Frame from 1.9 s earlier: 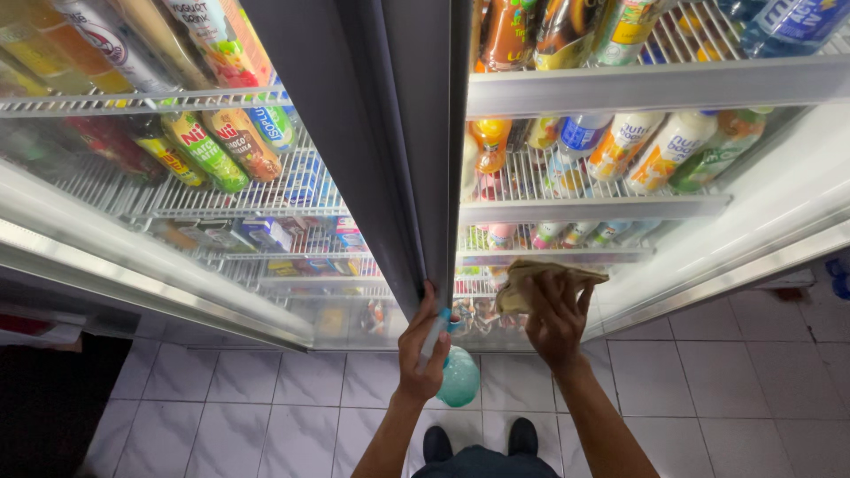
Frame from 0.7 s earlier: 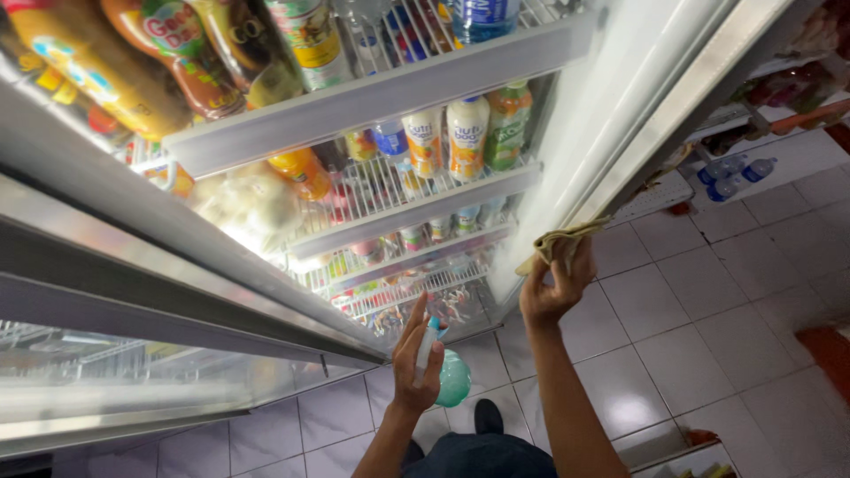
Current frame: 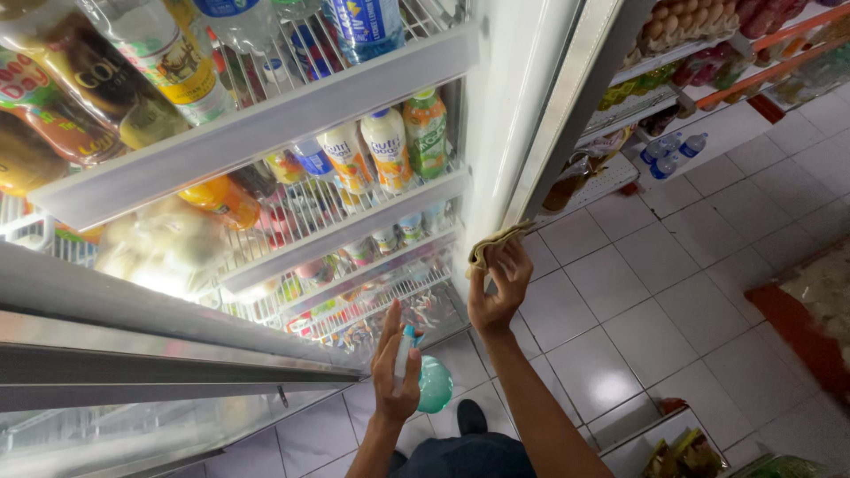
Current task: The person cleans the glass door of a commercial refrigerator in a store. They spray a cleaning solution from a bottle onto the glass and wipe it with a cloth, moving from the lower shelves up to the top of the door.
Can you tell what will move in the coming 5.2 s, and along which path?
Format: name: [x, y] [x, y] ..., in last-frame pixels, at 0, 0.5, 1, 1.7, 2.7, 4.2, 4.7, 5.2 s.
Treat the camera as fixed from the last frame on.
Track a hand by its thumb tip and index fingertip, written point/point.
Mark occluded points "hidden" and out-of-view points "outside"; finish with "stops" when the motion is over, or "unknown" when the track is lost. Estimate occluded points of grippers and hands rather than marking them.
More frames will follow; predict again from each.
teal spray bottle: [426, 377] [354, 402] outside [375, 429] [376, 402] outside [228, 451] [359, 434]
folded tan cloth: [498, 244] [378, 303] [243, 369] [463, 279] [425, 296] [231, 373] [206, 362] [461, 277]
left hand: [411, 348]/[410, 320] [330, 381]/[331, 360] [206, 465]/[186, 431] [361, 396]/[365, 374] [358, 376]/[361, 362] [174, 456]/[192, 424] [190, 449]/[200, 400] [343, 404]/[349, 369]
right hand: [476, 263]/[485, 245] [362, 326]/[359, 308] [238, 388]/[213, 386] [456, 296]/[450, 281] [416, 319]/[410, 299] [219, 394]/[194, 393] [216, 373]/[191, 375] [457, 279]/[456, 277]

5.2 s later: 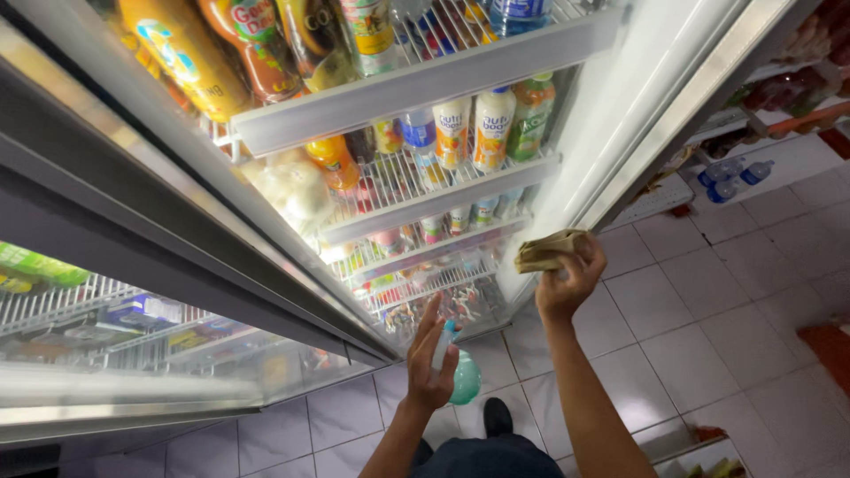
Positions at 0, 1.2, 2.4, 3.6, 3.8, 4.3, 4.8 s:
teal spray bottle: [460, 370] [518, 382] [487, 354] [383, 408] [379, 410] [434, 391] [474, 392]
folded tan cloth: [552, 251] [565, 344] [517, 290] [388, 347] [409, 319] [425, 325] [551, 311]
left hand: [449, 340]/[450, 314] [519, 338]/[520, 340] [492, 335]/[493, 326] [373, 397]/[372, 377] [373, 393]/[373, 377] [434, 380]/[432, 361] [479, 376]/[476, 366]
right hand: [547, 253]/[548, 251] [572, 340]/[570, 340] [501, 301]/[503, 293] [384, 353]/[367, 357] [395, 326]/[381, 332] [423, 335]/[412, 335] [526, 318]/[546, 306]

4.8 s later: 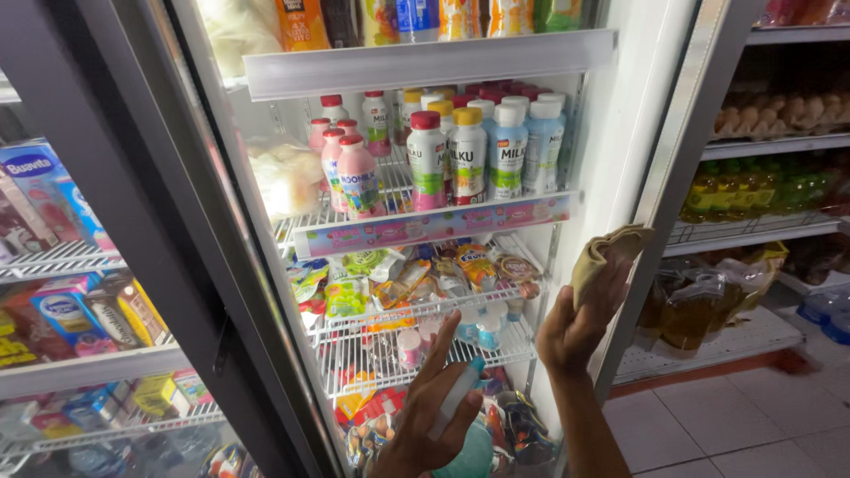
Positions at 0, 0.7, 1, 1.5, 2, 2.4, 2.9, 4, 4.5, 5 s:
teal spray bottle: [466, 436] outside outside outside [516, 467] outside outside outside outside outside
folded tan cloth: [608, 263] [294, 336] [362, 325] [357, 352] [641, 322] [536, 361] [347, 425] [528, 409] [577, 407] [391, 437]
left hand: [475, 390]/[473, 381] [290, 460]/[297, 422] [280, 464]/[291, 438] [378, 467]/[379, 431] [520, 432]/[514, 410] [445, 466]/[442, 440] outside outside/[453, 477] outside outside
right hand: [564, 288]/[597, 255] [297, 373]/[267, 351] [363, 358]/[339, 341] [368, 377]/[338, 362] [603, 343]/[626, 317] [504, 386]/[518, 357] [347, 448]/[326, 435] [532, 413]/[519, 391] [557, 420]/[577, 401] [383, 460]/[362, 446]

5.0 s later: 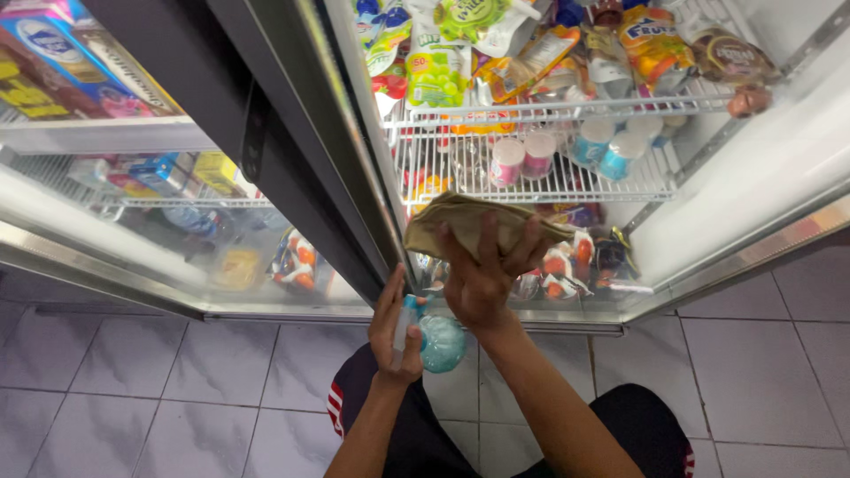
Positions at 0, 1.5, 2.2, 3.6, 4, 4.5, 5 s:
teal spray bottle: [433, 337] [574, 354] [423, 347] [562, 361] [442, 347] [453, 354] [509, 367]
folded tan cloth: [478, 227] [758, 275] [442, 274] [682, 278] [461, 264] [566, 280] [554, 281]
left hand: [416, 324]/[426, 297] [588, 318]/[585, 316] [398, 334]/[408, 308] [559, 341]/[560, 320] [425, 343]/[424, 305] [444, 340]/[455, 318] [497, 346]/[501, 328]
right hand: [464, 249]/[442, 229] [711, 290]/[773, 265] [416, 288]/[407, 271] [641, 285]/[682, 267] [447, 286]/[437, 258] [549, 293]/[541, 269] [536, 298]/[520, 282]

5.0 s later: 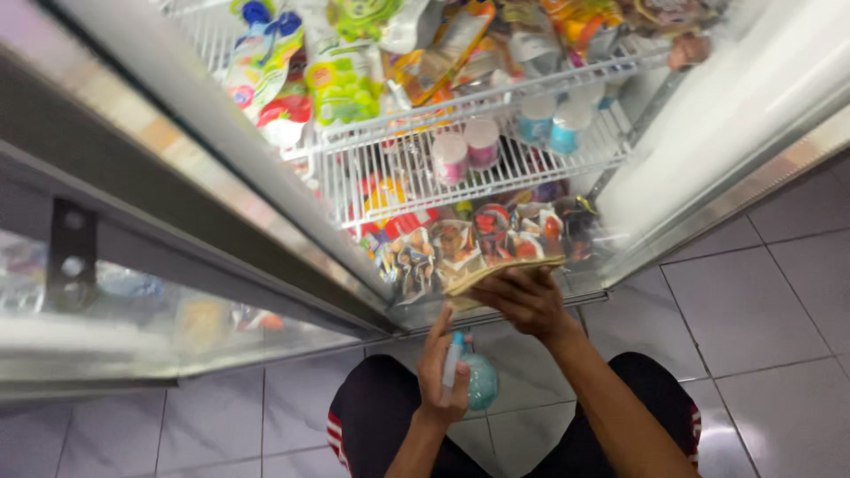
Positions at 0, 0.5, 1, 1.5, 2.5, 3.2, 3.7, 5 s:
teal spray bottle: [471, 377] [534, 369] [542, 372] [514, 378] [387, 425] [480, 401] [418, 415] outside
folded tan cloth: [499, 276] [549, 287] [614, 286] [611, 282] [410, 330] [599, 296] [434, 333] [776, 404]
left hand: [453, 360]/[457, 337] [528, 344]/[524, 329] [538, 347]/[532, 331] [507, 353]/[506, 336] [372, 403]/[374, 377] [472, 376]/[474, 361] [399, 400]/[388, 368] [714, 417]/[738, 398]
right hand: [486, 297]/[467, 285] [556, 295]/[556, 274] [592, 293]/[614, 275] [589, 290]/[614, 271] [411, 341]/[380, 336] [587, 315]/[597, 292] [435, 356]/[418, 341] [775, 420]/[766, 364]

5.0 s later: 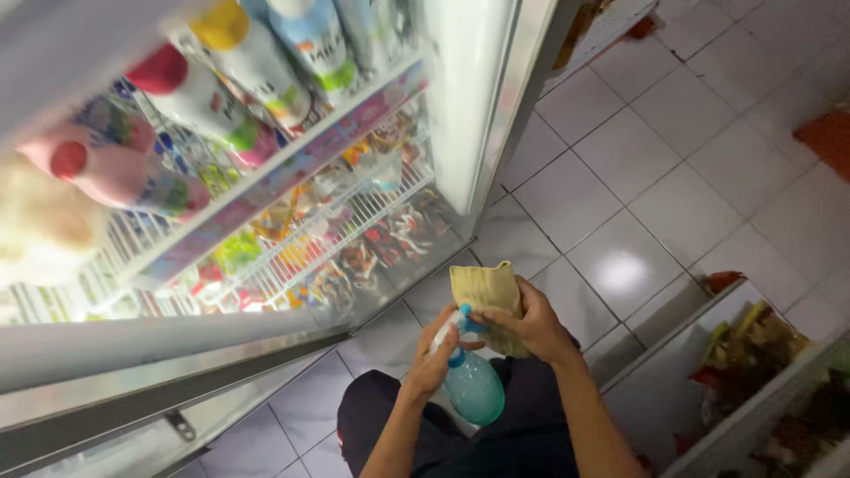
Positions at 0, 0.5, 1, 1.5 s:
teal spray bottle: [471, 378] [415, 420] outside outside
folded tan cloth: [487, 303] [461, 303] [357, 413] outside
left hand: [454, 323]/[473, 307] [396, 330]/[429, 314] [253, 429]/[323, 408] outside
right hand: [488, 310]/[491, 282] [497, 274]/[491, 253] [415, 442]/[450, 435] outside

